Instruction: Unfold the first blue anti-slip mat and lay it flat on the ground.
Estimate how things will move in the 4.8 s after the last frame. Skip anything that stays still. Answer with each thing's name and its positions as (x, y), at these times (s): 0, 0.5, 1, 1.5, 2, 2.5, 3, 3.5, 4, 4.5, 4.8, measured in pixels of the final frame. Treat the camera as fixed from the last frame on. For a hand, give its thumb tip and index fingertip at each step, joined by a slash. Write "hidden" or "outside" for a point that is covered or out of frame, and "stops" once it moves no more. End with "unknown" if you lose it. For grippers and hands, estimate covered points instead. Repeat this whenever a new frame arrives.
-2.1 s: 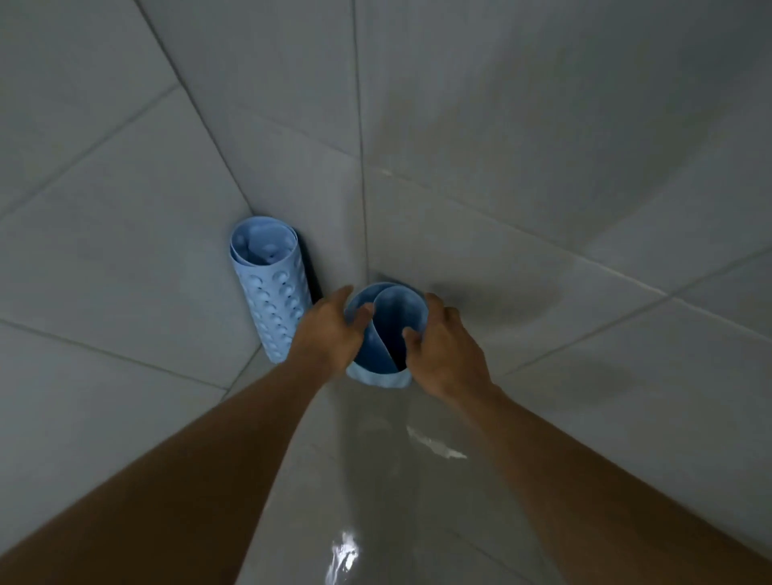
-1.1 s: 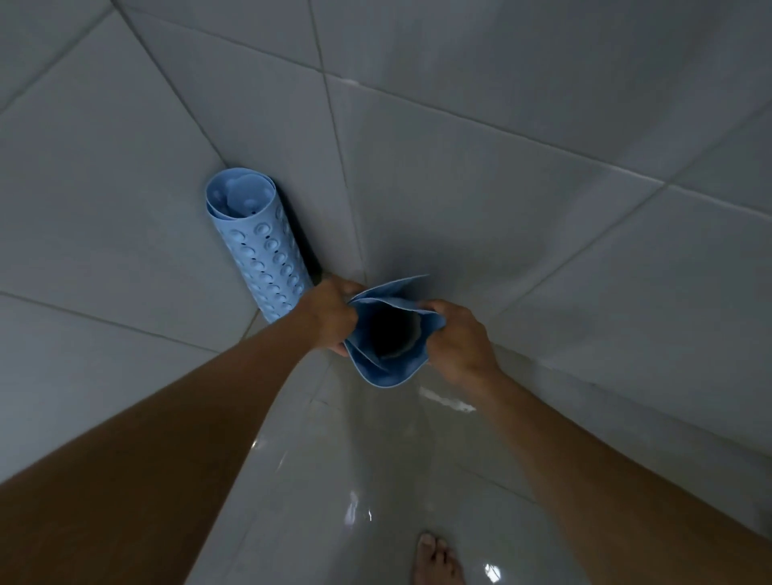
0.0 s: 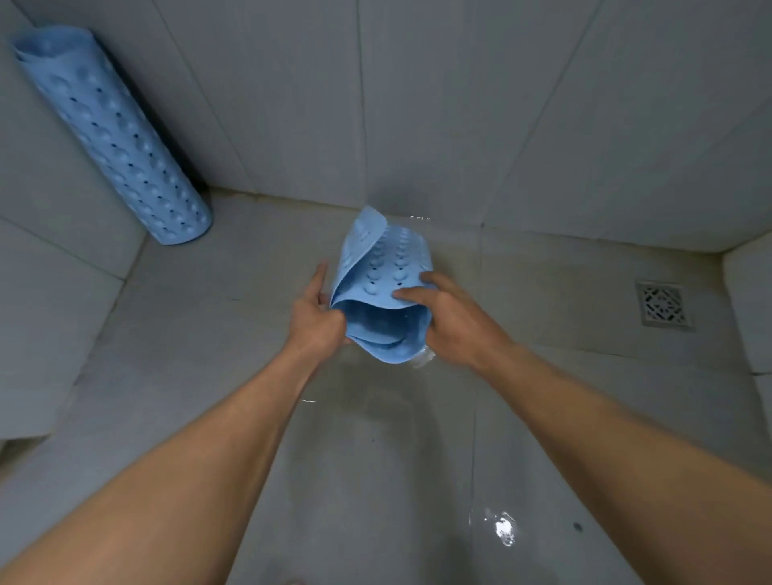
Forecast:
blue anti-slip mat: (384, 285) (377, 321) (379, 324) (363, 325) (367, 321) (381, 328) (389, 330) (396, 329) stops
left hand: (345, 320)/(324, 263) (359, 373)/(349, 344) (323, 350)/(314, 339) (318, 375)/(315, 354) (338, 358)/(321, 331) (368, 361)/(357, 335) (384, 361)/(369, 333) (392, 366)/(373, 334) (416, 359)/(400, 329) (441, 370)/(428, 338) (440, 367)/(427, 337)
right hand: (426, 319)/(397, 289) (400, 383)/(395, 375) (386, 360)/(406, 330) (374, 374)/(406, 343) (364, 368)/(403, 329) (419, 382)/(437, 343) (414, 376)/(452, 342) (446, 378)/(455, 343) (468, 376)/(483, 347) (478, 384)/(499, 359) (490, 385)/(522, 358)

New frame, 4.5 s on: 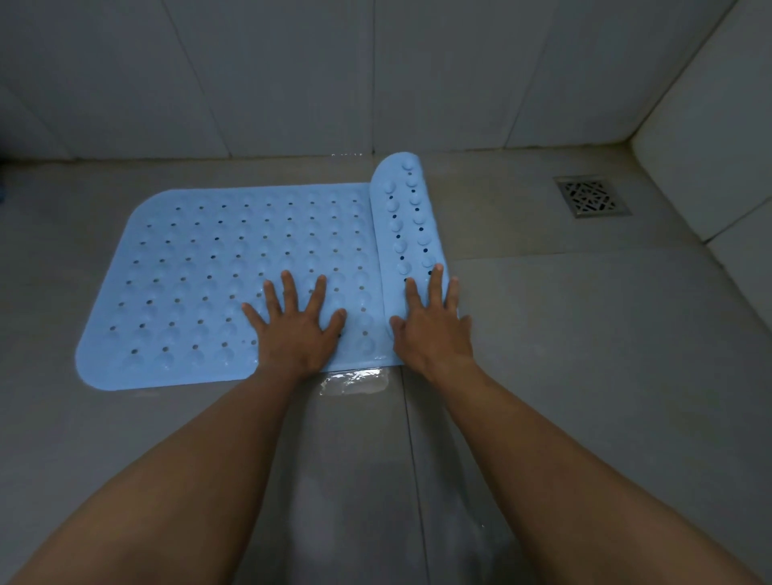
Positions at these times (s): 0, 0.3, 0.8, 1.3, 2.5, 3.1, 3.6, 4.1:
blue anti-slip mat: (271, 277) (271, 279) (293, 281) (307, 282) (319, 274) stops
left hand: (341, 310)/(318, 275) (342, 309)/(318, 276) (413, 305)/(402, 269) (403, 300)/(395, 271) (324, 305)/(294, 273) (250, 263)/(242, 254) (218, 218)/(209, 195) (219, 216)/(207, 191)
right hand: (394, 314)/(415, 276) (410, 312)/(441, 263) (457, 317)/(470, 295) (460, 319)/(465, 280) (384, 314)/(401, 280) (306, 265)/(324, 235) (252, 219)/(261, 194) (255, 216)/(266, 192)

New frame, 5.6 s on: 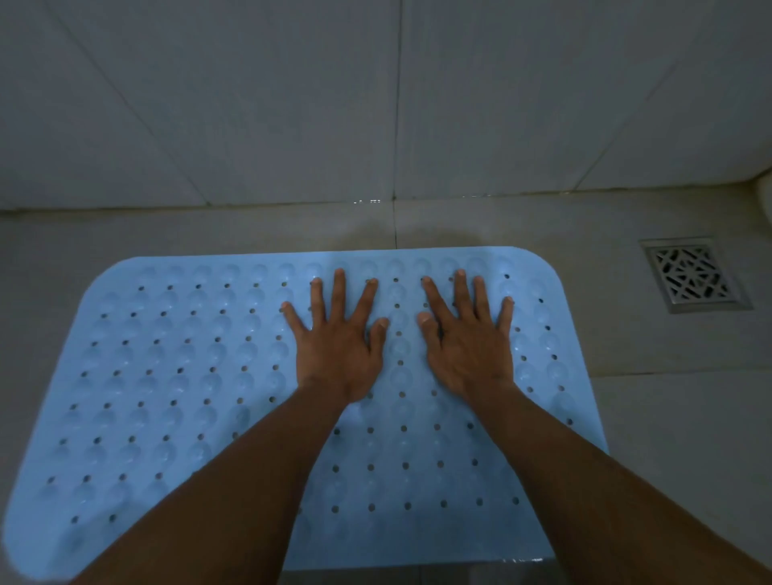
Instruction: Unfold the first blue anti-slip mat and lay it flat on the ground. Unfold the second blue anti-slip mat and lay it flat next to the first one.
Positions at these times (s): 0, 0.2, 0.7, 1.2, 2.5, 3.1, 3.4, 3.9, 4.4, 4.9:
left hand: (379, 317)/(366, 276) (380, 316)/(378, 278) (368, 334)/(359, 291) (173, 431)/(171, 379) (300, 448)/(287, 392) (421, 443)/(393, 381) (419, 441)/(392, 382) (380, 442)/(365, 387) (72, 382)/(65, 319) outside
right hand: (428, 314)/(434, 276) (427, 314)/(428, 276) (422, 319)/(437, 281) (228, 432)/(249, 377) (366, 451)/(378, 396) (457, 439)/(474, 384) (455, 440)/(475, 384) (441, 437)/(463, 380) (194, 369)/(212, 298) outside

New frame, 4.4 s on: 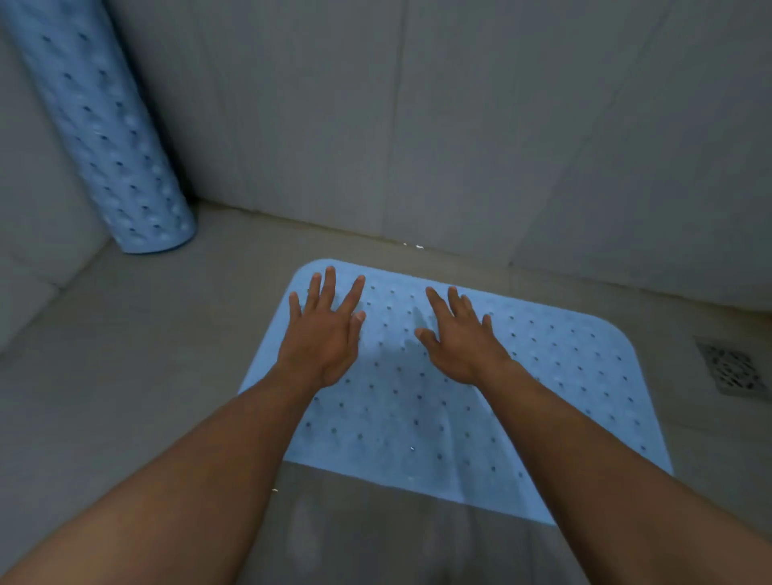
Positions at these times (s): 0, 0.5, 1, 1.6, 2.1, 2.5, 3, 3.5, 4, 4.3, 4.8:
blue anti-slip mat: (103, 127) (103, 127) (103, 127) (81, 110) (73, 140) (66, 226) outside outside outside outside outside
left hand: (360, 311)/(358, 275) (113, 120)/(98, 77) (37, 39)/outside outside outside outside outside unknown
right hand: (421, 325)/(433, 287) (245, 156)/(261, 105) (97, 47)/outside (74, 40)/(65, 16) (70, 49)/(83, 39) (65, 220)/(18, 189) outside unknown

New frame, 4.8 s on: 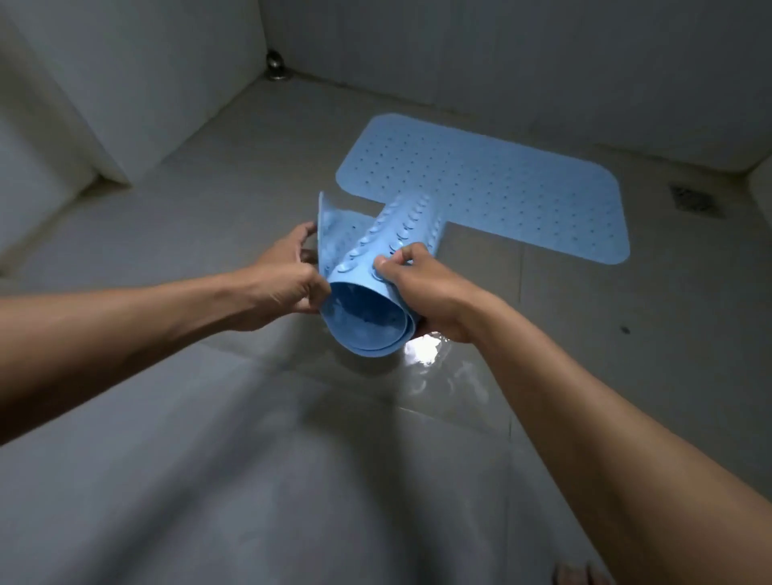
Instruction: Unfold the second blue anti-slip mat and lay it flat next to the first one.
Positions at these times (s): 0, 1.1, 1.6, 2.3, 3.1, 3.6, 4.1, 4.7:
blue anti-slip mat: (380, 275) (366, 294) (375, 291) (378, 280) (386, 283) (397, 285) (403, 287) (424, 298)
left hand: (323, 305)/(343, 232) (336, 308)/(322, 287) (354, 306)/(341, 278) (351, 291)/(339, 265) (385, 289)/(374, 263) (414, 298)/(406, 268) (430, 307)/(421, 280) (488, 326)/(474, 293)
right hand: (369, 254)/(381, 264) (358, 320)/(403, 274) (384, 314)/(425, 272) (407, 310)/(435, 262) (411, 297)/(455, 272) (465, 301)/(477, 265) (490, 308)/(527, 276) (528, 353)/(563, 304)

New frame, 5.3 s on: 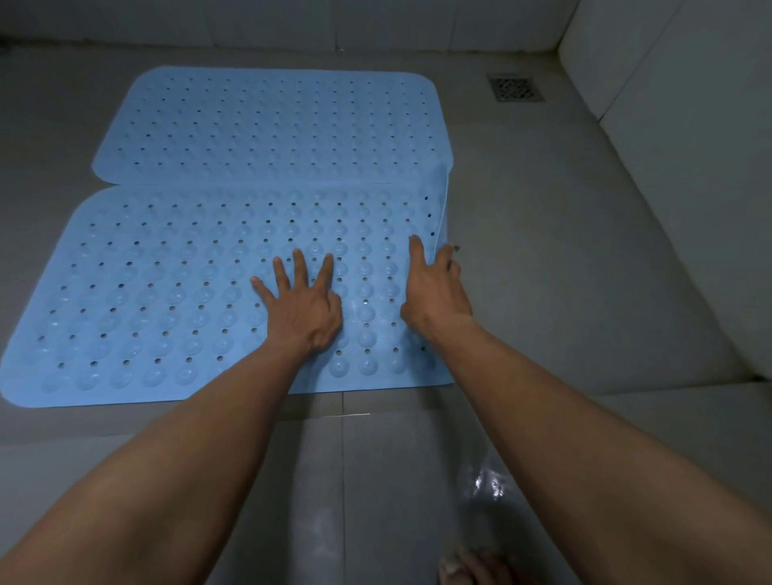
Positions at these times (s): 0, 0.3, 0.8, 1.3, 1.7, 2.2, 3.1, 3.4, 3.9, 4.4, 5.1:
blue anti-slip mat: (235, 287) (249, 290) (265, 288) (272, 285) stops
left hand: (333, 288)/(324, 253) (352, 284)/(330, 251) (373, 273)/(346, 242) (346, 266)/(312, 239) (345, 266)/(312, 239) (286, 263)/(252, 239) (152, 214)/(132, 191) (148, 214)/(128, 188) (147, 212)/(127, 184) (151, 206)/(138, 184) (262, 208)/(254, 184)
right hand: (415, 303)/(418, 241) (424, 292)/(441, 254) (409, 290)/(433, 254) (399, 293)/(424, 252) (397, 291)/(423, 253) (372, 283)/(398, 245) (192, 211)/(209, 182) (174, 211)/(187, 182) (172, 212)/(186, 182) (211, 212)/(219, 182) (297, 207)/(312, 181)

